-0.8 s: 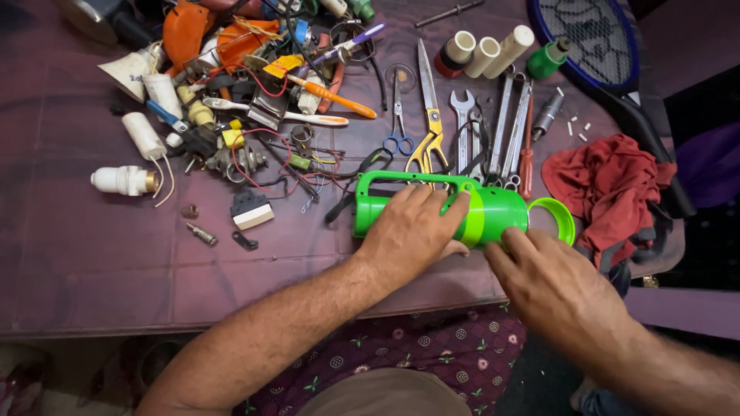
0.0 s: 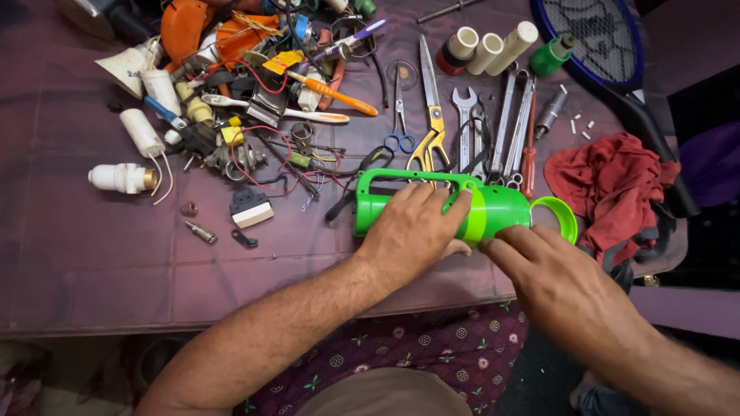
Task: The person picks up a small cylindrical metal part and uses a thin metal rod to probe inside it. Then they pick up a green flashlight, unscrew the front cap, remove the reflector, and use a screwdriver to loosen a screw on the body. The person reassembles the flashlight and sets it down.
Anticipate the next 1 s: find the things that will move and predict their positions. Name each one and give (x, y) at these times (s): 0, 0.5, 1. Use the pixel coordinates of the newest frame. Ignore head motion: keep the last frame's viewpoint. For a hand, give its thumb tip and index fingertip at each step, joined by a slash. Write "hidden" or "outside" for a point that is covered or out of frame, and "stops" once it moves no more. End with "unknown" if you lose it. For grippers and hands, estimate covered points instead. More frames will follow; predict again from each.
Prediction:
right hand: (523, 289)/(489, 244) (507, 283)/(505, 252) (503, 270)/(499, 242)

